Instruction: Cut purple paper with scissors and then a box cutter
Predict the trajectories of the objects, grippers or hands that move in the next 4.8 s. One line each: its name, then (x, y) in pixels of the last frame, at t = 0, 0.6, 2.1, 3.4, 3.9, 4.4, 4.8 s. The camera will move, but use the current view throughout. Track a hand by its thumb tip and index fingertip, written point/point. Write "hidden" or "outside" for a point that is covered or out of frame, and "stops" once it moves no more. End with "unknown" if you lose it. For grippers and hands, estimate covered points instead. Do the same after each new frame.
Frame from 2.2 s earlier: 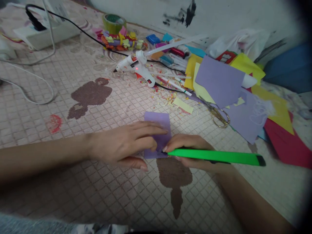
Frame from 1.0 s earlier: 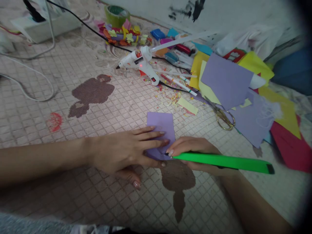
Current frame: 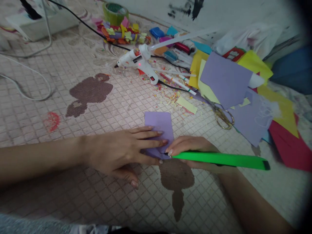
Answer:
small purple paper rectangle: (158, 135) (157, 136) (152, 136) (153, 136) (151, 137) stops
left hand: (138, 188)/(163, 166) (137, 182)/(164, 163) (143, 193)/(164, 163) (142, 184)/(164, 161) (144, 191)/(165, 162) (143, 187)/(164, 162) (144, 190)/(165, 162)

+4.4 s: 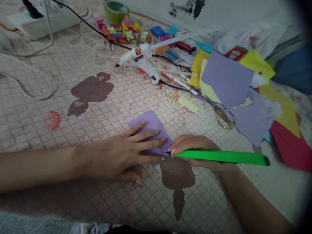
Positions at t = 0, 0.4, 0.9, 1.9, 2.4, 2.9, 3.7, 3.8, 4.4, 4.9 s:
green box cutter: (219, 156) (219, 156) (223, 163) (221, 154) (216, 150) (214, 147) (211, 145) (211, 145) (211, 144) (214, 151)
right hand: (190, 166)/(174, 155) (189, 165)/(174, 155) (185, 166)/(172, 160) (190, 162)/(176, 153) (183, 161)/(171, 153) (185, 160)/(171, 154) (188, 161)/(170, 155) (189, 162)/(170, 155) (190, 161)/(170, 155) (188, 164)/(171, 157)

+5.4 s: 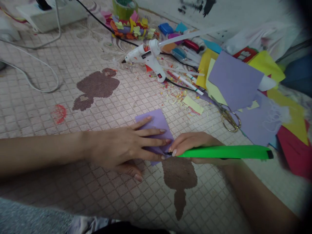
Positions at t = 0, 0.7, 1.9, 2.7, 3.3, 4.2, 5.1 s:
green box cutter: (220, 152) (217, 144) (222, 158) (225, 156) (223, 152) stops

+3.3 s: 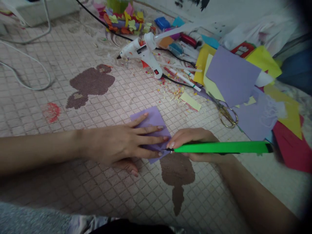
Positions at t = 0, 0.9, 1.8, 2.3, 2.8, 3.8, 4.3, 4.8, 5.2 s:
green box cutter: (219, 148) (218, 147) (218, 146) (219, 148) (224, 158) (228, 169) (228, 172) stops
right hand: (184, 156)/(173, 148) (182, 155)/(172, 150) (184, 157)/(173, 151) (185, 159)/(172, 151) (180, 157)/(173, 154) (181, 159)/(173, 153) (181, 159)/(173, 154) stops

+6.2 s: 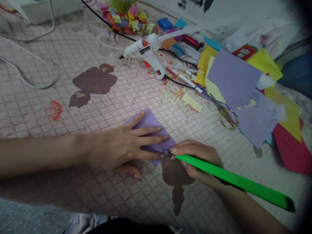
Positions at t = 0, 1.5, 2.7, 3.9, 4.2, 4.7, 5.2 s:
small purple paper rectangle: (150, 135) (148, 137) (149, 138) (146, 145) (145, 145) (145, 151) (144, 151)
green box cutter: (231, 178) (231, 177) (230, 173) (228, 169) (230, 170) (230, 170) (233, 174)
left hand: (143, 178)/(164, 159) (142, 179)/(166, 162) (136, 172)/(163, 160) (145, 179)/(166, 162) (145, 182)/(165, 162) (145, 179)/(165, 160) (146, 174)/(164, 160)

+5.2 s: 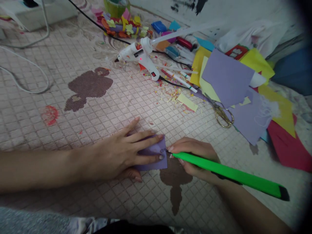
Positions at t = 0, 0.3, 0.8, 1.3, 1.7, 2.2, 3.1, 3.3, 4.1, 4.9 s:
green box cutter: (227, 172) (229, 177) (233, 181) (230, 181) (230, 181) (229, 180) (230, 181) (230, 180) (227, 157) (225, 149)
left hand: (143, 175)/(161, 161) (146, 177)/(164, 160) (144, 179)/(162, 159) (145, 179)/(164, 159) (145, 179)/(164, 159) (145, 178)/(164, 160) (145, 178)/(163, 160) (145, 178)/(163, 160) (147, 175)/(167, 154) (153, 162)/(161, 133)
right hand: (180, 158)/(171, 154) (178, 157)/(170, 153) (180, 159)/(174, 153) (179, 159)/(173, 155) (179, 160)/(172, 155) (179, 160)/(172, 155) (180, 158)/(173, 154) (180, 159)/(173, 153) (188, 147)/(185, 138) (194, 141)/(191, 134)

